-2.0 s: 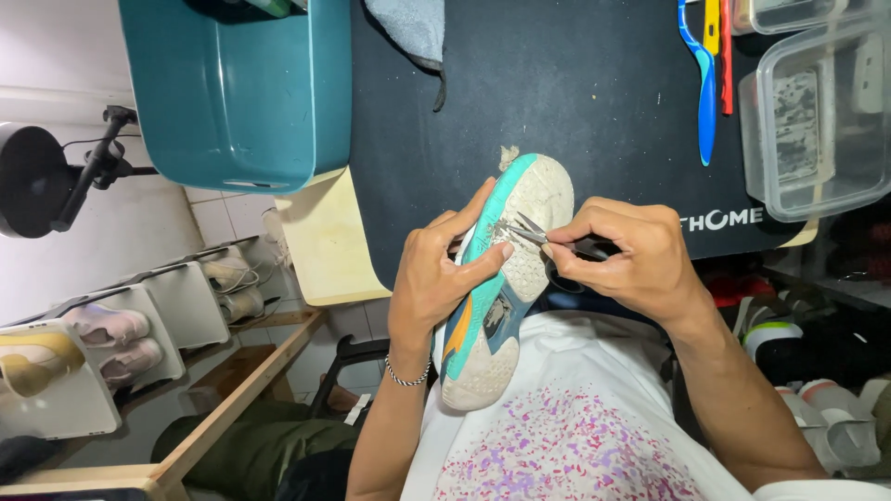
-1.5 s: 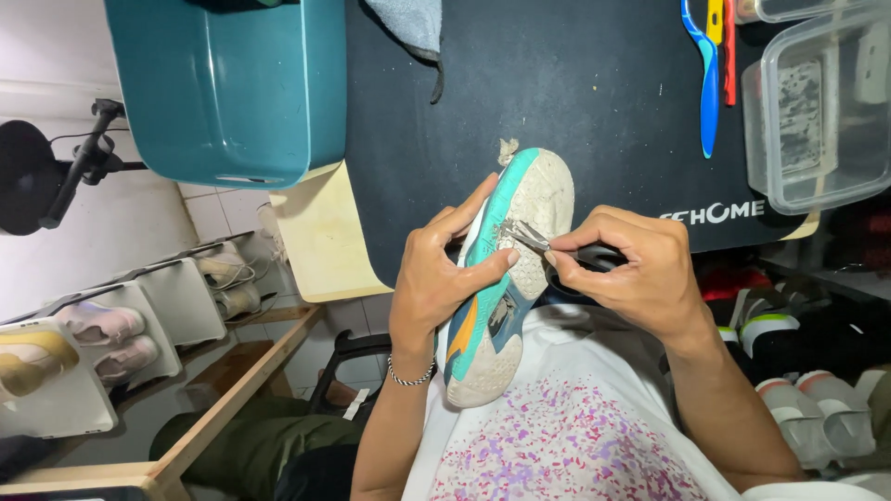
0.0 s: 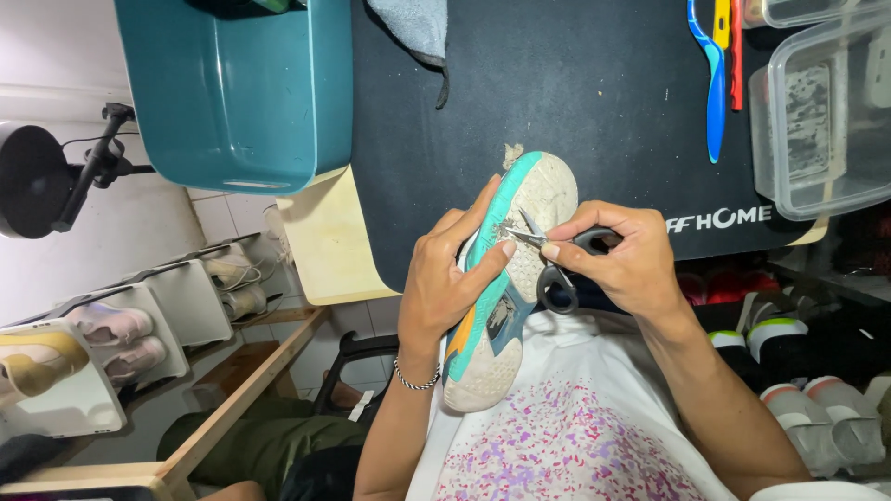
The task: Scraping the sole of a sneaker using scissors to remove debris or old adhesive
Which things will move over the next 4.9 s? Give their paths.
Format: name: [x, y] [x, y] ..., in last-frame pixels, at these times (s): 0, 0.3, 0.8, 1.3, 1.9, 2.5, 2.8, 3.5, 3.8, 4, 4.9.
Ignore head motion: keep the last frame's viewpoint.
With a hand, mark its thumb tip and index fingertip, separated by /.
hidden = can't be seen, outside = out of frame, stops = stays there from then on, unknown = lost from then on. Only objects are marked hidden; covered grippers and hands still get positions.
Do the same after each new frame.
black-handled scissors: [554, 252] [555, 251] [560, 250] [552, 254] [564, 265] [550, 277] [542, 277] [546, 277] [545, 276] [543, 275] [571, 255]
left hand: [511, 248]/[493, 181] [499, 236]/[493, 182] [477, 220]/[488, 180] [477, 222]/[493, 181] [480, 222]/[493, 183] [476, 222]/[489, 183] [470, 219]/[485, 186] [477, 218]/[490, 183] [477, 219]/[490, 185] [476, 219]/[487, 183] [484, 227]/[497, 187]
right hand: [545, 248]/[553, 234] [546, 250]/[553, 236] [554, 248]/[563, 237] [545, 251]/[551, 244] [557, 263]/[569, 257] [548, 274]/[559, 275] [537, 273]/[549, 272] [541, 278]/[554, 274] [541, 277]/[554, 273] [537, 274]/[554, 270] [562, 254]/[570, 245]

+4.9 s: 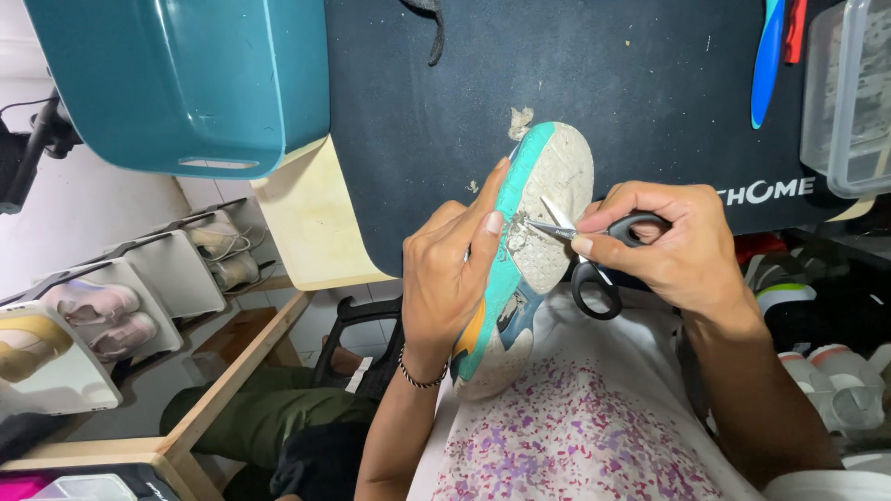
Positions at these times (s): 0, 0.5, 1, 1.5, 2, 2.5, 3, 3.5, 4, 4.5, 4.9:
black-handled scissors: [586, 242] [575, 239] [563, 242] [596, 212] [583, 214] [586, 216] [584, 229] [574, 253] [575, 253] [563, 246] [564, 250]
left hand: [489, 217]/[504, 167] [487, 210]/[502, 163] [483, 207]/[498, 160] [461, 203]/[500, 179] [491, 197]/[491, 197] [491, 174]/[485, 183] [516, 255]/[457, 145] [513, 256]/[486, 176] [512, 248]/[493, 173] [507, 240]/[490, 168] [504, 240]/[490, 170]
right hand: [576, 240]/[585, 230] [567, 238]/[581, 231] [559, 236]/[570, 231] [592, 211]/[604, 199] [580, 213]/[589, 204] [580, 222]/[593, 206] [580, 226]/[591, 217] [572, 249]/[578, 246] [569, 248]/[580, 244] [556, 242]/[567, 239] [556, 246]/[581, 198]

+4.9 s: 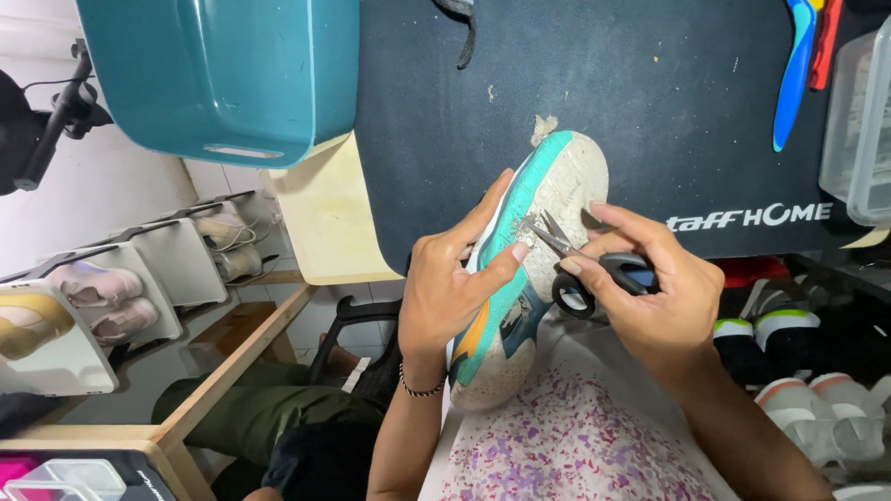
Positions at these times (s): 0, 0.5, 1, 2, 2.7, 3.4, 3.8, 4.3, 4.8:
black-handled scissors: [578, 260] [586, 261] [572, 257] [576, 256] [579, 258] [577, 256] [576, 254] [602, 233] [596, 236]
left hand: [518, 247]/[508, 176] [519, 247]/[507, 177] [516, 248]/[507, 177] [517, 247]/[510, 179] [517, 250]/[505, 181] [519, 250]/[507, 182] [522, 250]/[507, 182] [523, 229]/[534, 220] [505, 212]/[481, 218]
right hand: [570, 256]/[599, 210] [582, 257]/[594, 258] [564, 254]/[578, 256] [567, 249]/[577, 251] [576, 255]/[585, 253] [570, 256]/[583, 254] [570, 253]/[582, 251] [602, 228]/[609, 228] [590, 229]/[601, 228]

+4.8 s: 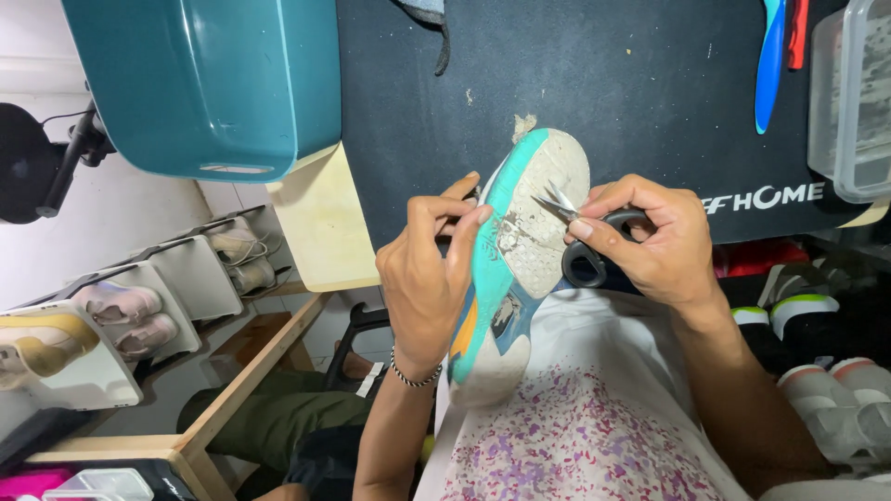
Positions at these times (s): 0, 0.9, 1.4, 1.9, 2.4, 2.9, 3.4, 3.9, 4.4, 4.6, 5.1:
white and turquoise sneaker: [511, 264] [523, 276] [567, 240] [549, 208] [529, 185] [522, 190] [525, 187] [534, 188] stops
black-handled scissors: [583, 227] [616, 255] [654, 251] [637, 192] [624, 183] [624, 177] [623, 178] [627, 180] [605, 176] stops
left hand: [484, 208]/[463, 216] [540, 253]/[534, 177] [593, 245]/[627, 152] [594, 169]/[592, 87] [569, 142]/[584, 59] [565, 138]/[580, 57] [571, 139]/[584, 63] [575, 144]/[590, 64] [569, 142]/[586, 59] [570, 144]/[585, 60] [564, 143]/[577, 62]
right hand: [577, 221]/[587, 219] [610, 251]/[626, 251] [650, 251]/[664, 247] [635, 186]/[648, 190] [621, 174]/[631, 182] [621, 168]/[634, 174] [623, 171]/[632, 175] [625, 170]/[631, 177] [601, 168]/[610, 176] stops

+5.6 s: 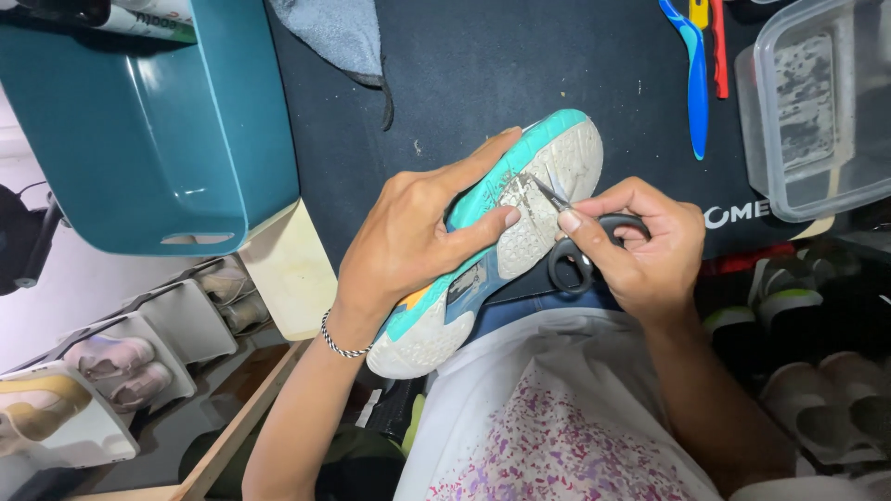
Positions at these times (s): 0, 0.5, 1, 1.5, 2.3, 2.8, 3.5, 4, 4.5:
black-handled scissors: [574, 221] [576, 229] [567, 234] [561, 240] [547, 249] [543, 245] [557, 234] [573, 229] [580, 236]
left hand: [510, 211]/[514, 130] [516, 228]/[517, 139] [515, 230]/[516, 144] [510, 237]/[517, 144] [484, 240]/[513, 137] [483, 234]/[513, 135] [502, 221]/[512, 139] [503, 200]/[522, 138] [502, 205]/[527, 144]
right hand: [570, 212]/[578, 216] [571, 222]/[582, 222] [567, 229]/[576, 231] [559, 238]/[571, 240] [541, 245]/[555, 249] [537, 239]/[552, 240] [555, 229]/[568, 231] [568, 221]/[583, 226] [578, 227]/[587, 234]

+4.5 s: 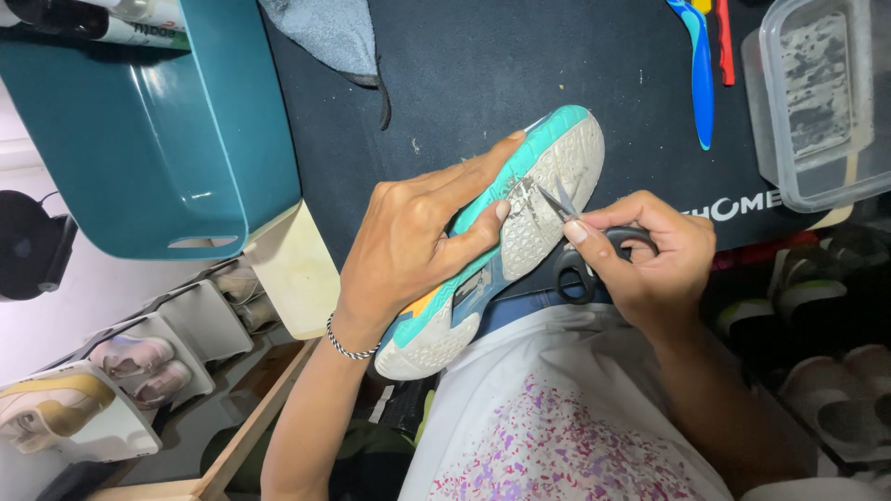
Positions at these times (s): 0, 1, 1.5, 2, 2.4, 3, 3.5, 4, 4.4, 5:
black-handled scissors: [579, 231] [552, 222] [554, 226] [563, 218] [562, 232] [555, 251] [562, 233] stops
left hand: [495, 203]/[518, 141] [495, 199]/[511, 135] [495, 200]/[512, 141] [500, 208]/[514, 146] [500, 209]/[511, 146] [511, 218]/[505, 222] [513, 232]/[511, 154] [513, 231]/[521, 162] stops
right hand: [577, 222]/[587, 229] [548, 215]/[560, 226] [552, 221]/[559, 230] [562, 211]/[569, 224] [560, 227]/[567, 234] [550, 246]/[561, 245] [558, 228]/[570, 228] stops

